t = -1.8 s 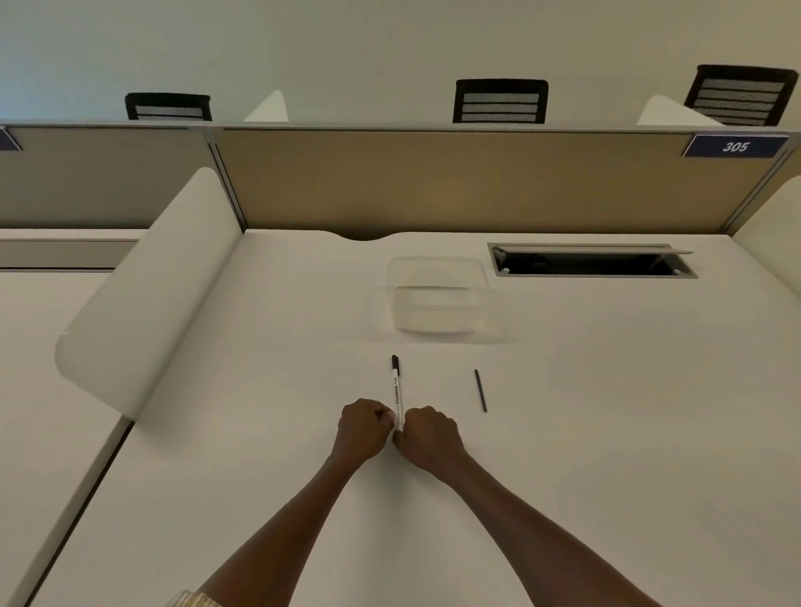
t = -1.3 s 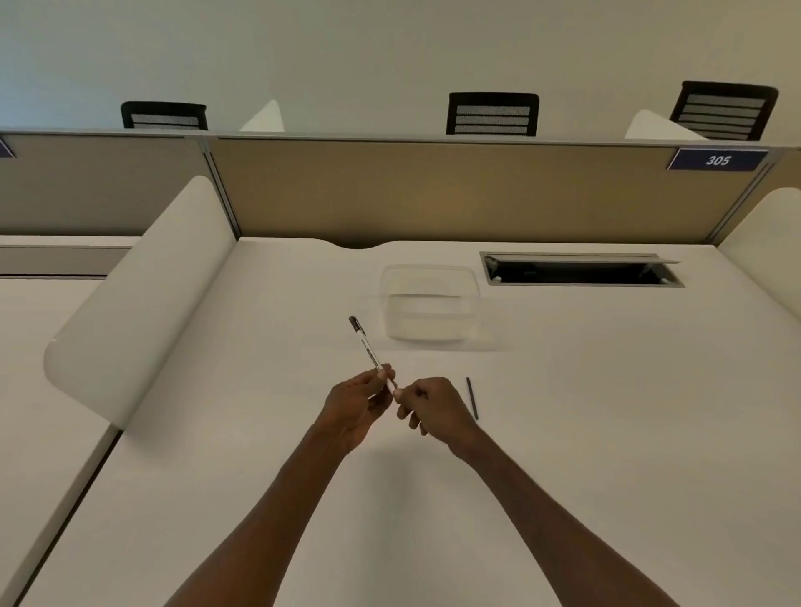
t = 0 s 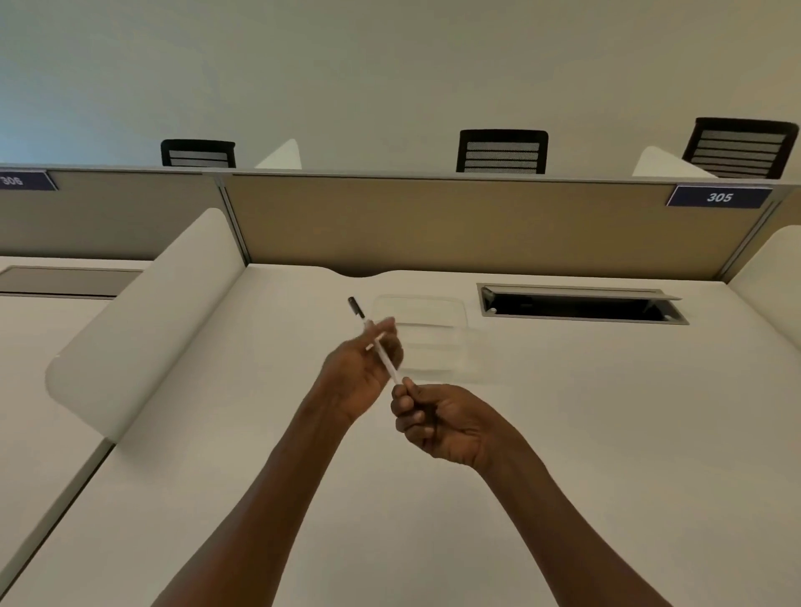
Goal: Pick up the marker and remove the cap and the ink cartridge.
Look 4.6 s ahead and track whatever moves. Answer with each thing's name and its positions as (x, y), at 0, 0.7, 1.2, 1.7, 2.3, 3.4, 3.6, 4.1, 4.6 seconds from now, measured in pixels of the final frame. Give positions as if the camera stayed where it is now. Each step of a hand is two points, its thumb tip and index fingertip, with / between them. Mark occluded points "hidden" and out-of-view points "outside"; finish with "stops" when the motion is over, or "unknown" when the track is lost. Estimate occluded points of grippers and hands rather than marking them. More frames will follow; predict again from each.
white marker with black cap: (377, 343) (377, 340) (386, 338) (372, 308) (373, 309) (356, 323) (363, 324) (346, 328) (348, 328)
short black end plug: hidden hidden (402, 373) (394, 361) (385, 348) hidden hidden hidden hidden
left hand: (378, 326)/(400, 322) (361, 298)/(388, 304) (367, 280)/(388, 271) (344, 263)/(373, 262) (357, 254)/(377, 249) (350, 306)/(369, 304) (370, 325)/(381, 317) (360, 326)/(364, 323) (358, 329)/(365, 326)
right hand: (397, 385)/(399, 393) (411, 398)/(397, 416) (395, 367)/(383, 376) (403, 338)/(391, 371) (382, 347)/(351, 353) (390, 352)/(385, 372) (398, 351)/(400, 364) (399, 354)/(393, 366) (390, 350)/(384, 365)

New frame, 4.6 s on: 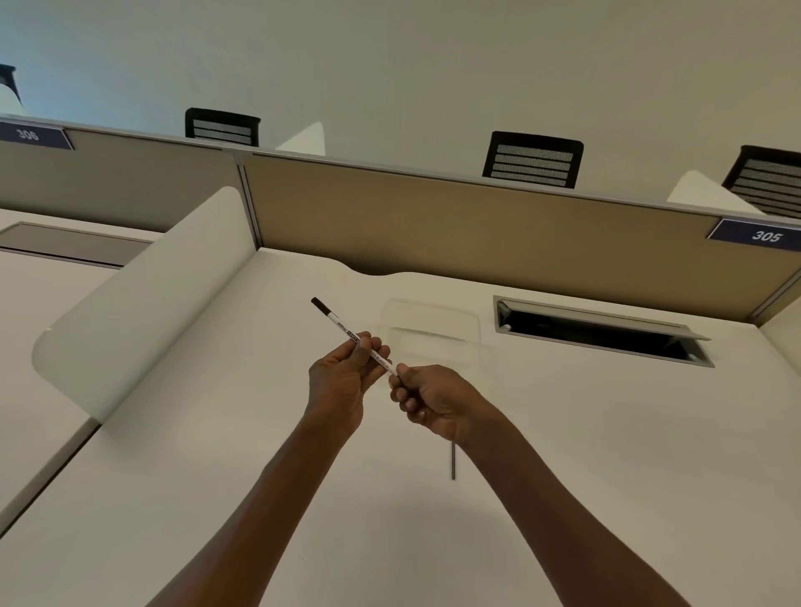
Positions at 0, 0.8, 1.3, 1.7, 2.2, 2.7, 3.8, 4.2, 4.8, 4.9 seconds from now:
white marker with black cap: (355, 338) (345, 342) (338, 354) (335, 351) (337, 349) (342, 359) (340, 385) (336, 387) stops
left hand: (366, 341)/(374, 338) (359, 343)/(365, 342) (362, 355)/(368, 359) (374, 361)/(379, 362) (374, 360)/(374, 358) (378, 381)/(384, 354) (378, 374)/(390, 368) (376, 376)/(385, 377) (378, 380)/(384, 386) (377, 382)/(385, 387)
right hand: (398, 367)/(390, 385) (391, 364)/(380, 385) (387, 367)/(384, 388) (382, 371)/(377, 391) (385, 367)/(379, 370) (401, 358)/(396, 371) (393, 348)/(394, 379) (390, 358)/(391, 375) (393, 360)/(398, 387) (398, 371)/(396, 382)

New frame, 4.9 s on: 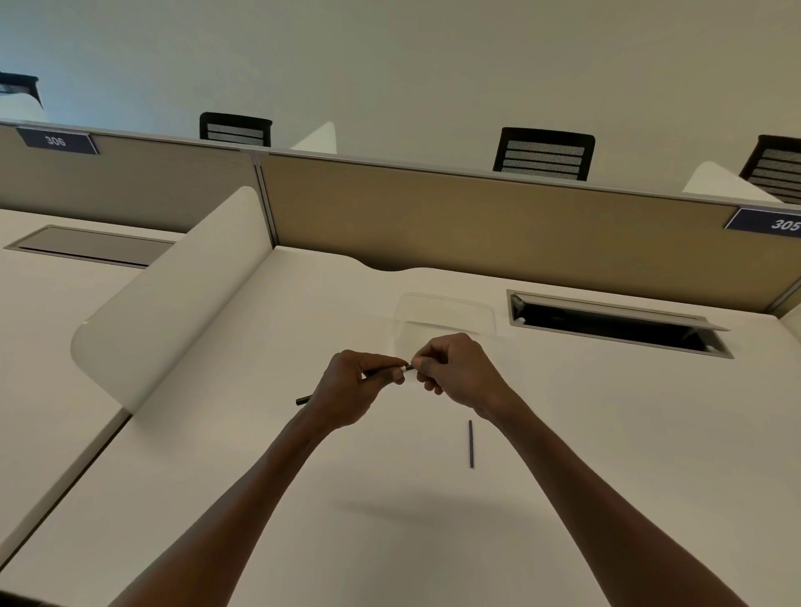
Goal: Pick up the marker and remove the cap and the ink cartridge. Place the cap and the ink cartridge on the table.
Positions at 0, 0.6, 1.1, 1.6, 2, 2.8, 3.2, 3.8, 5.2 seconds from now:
white marker with black cap: (359, 379) (366, 382) (379, 373) (382, 371) (379, 381) (381, 387) (384, 381) (388, 381) (372, 407)
short black end plug: (411, 368) (420, 364) (422, 352) (435, 372) (444, 422) (447, 433) (447, 433) hidden (445, 434)
left hand: (398, 369)/(406, 374) (398, 371)/(405, 377) (393, 367)/(403, 362) (385, 369)/(393, 363) (379, 384)/(388, 373) (382, 391)/(389, 377) (385, 385)/(393, 373) (390, 355)/(400, 343) (337, 426)/(318, 401)
right hand: (419, 359)/(416, 369) (426, 366)/(418, 361) (433, 355)/(428, 347) (453, 380)/(446, 378) (459, 432)/(450, 437) (447, 444)/(451, 449) (442, 439)/(454, 450) (408, 394)/(400, 397) (371, 413)/(366, 385)

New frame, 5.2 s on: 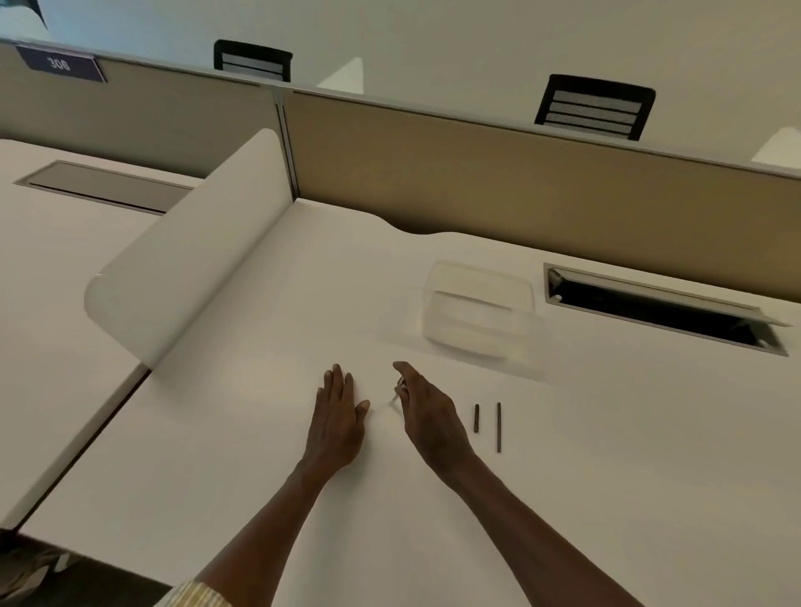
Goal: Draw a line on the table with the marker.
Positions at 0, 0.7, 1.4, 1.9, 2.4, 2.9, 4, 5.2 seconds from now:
right hand: (400, 392)/(396, 363) (393, 380)/(386, 345) (395, 387)/(385, 358) (402, 392)/(388, 366) (401, 392)/(390, 364) (401, 388)/(391, 360) (404, 380)/(393, 352) (405, 370)/(393, 355)

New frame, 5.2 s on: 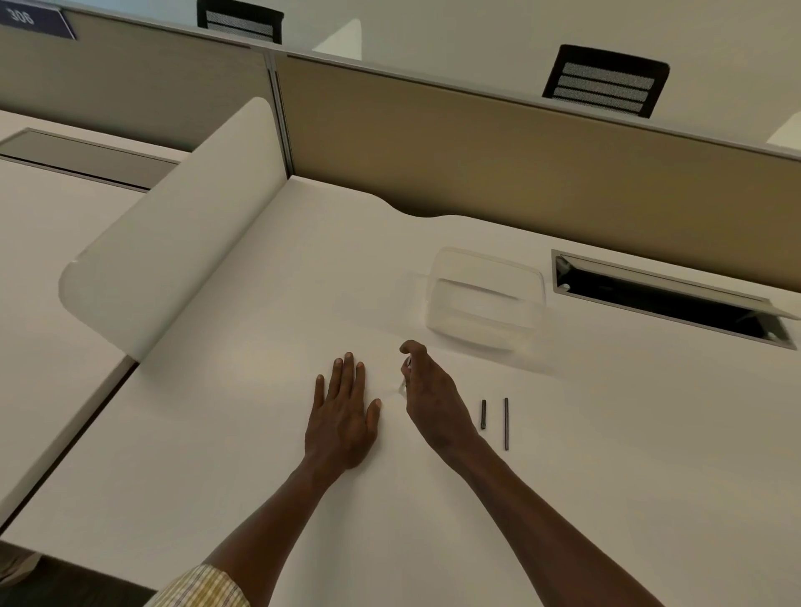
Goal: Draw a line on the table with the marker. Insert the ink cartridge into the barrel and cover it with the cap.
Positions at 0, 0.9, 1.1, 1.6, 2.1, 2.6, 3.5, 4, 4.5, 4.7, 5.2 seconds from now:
white marker with black cap: (407, 370) (404, 366) (404, 361) (411, 361) (415, 335) (430, 288) (388, 323) (350, 314) (350, 316) (354, 318) (365, 312)
thin blue ink cartridge: hidden hidden hidden hidden (400, 378) (382, 367) (382, 367) (382, 367) (376, 361) (380, 357) (464, 287)
left hand: (373, 398)/(356, 361) (373, 398)/(356, 361) (372, 399)/(357, 362) (374, 399)/(356, 361) (374, 399)/(357, 362) (373, 400)/(355, 363) (386, 348)/(388, 331) (358, 334)/(360, 331) (359, 336)/(357, 329) (363, 337)/(360, 329) (376, 330)/(375, 324)
right hand: (412, 367)/(399, 351) (406, 366)/(399, 343) (402, 366)/(397, 340) (410, 354)/(407, 330) (413, 328)/(414, 294) (429, 281)/(437, 240) (386, 308)/(382, 275) (402, 334)/(413, 349) (389, 368)/(394, 376) (395, 366)/(398, 374) (481, 293)/(486, 296)

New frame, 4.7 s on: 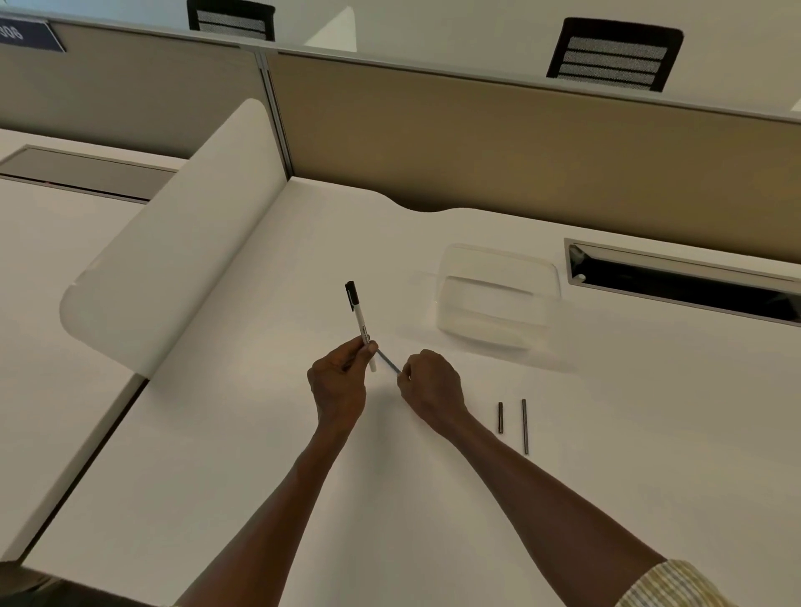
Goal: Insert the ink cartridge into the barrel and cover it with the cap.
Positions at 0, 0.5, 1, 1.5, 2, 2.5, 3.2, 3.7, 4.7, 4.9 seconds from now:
white marker with black cap: (362, 325) (372, 320) (390, 327) (388, 328) (386, 361) (396, 392) (421, 388) (437, 400) (458, 399) (460, 398)
thin blue ink cartridge: (390, 363) (474, 287) (486, 315) (492, 330) stops
thin dark ink cartridge: (524, 427) (524, 427) (524, 427) (524, 427) (524, 427) (524, 427) (524, 427) (531, 432) (512, 367) (512, 367)
left hand: (372, 346)/(369, 336) (385, 338)/(383, 332) (404, 348)/(402, 340) (408, 344)/(409, 342) (405, 365)/(411, 372) (421, 394)/(427, 372) (428, 395)/(429, 380) (445, 407)/(446, 391) (462, 404)/(466, 389) (466, 403)/(467, 388)
right hand: (406, 372)/(410, 379) (492, 292)/(498, 296) (504, 304)/(506, 304) (432, 359)/(433, 354) (432, 381)/(429, 381) (441, 382)/(434, 382) (516, 393)/(529, 405) (527, 420)/(539, 418) (518, 356)/(525, 341) (518, 352)/(527, 341)

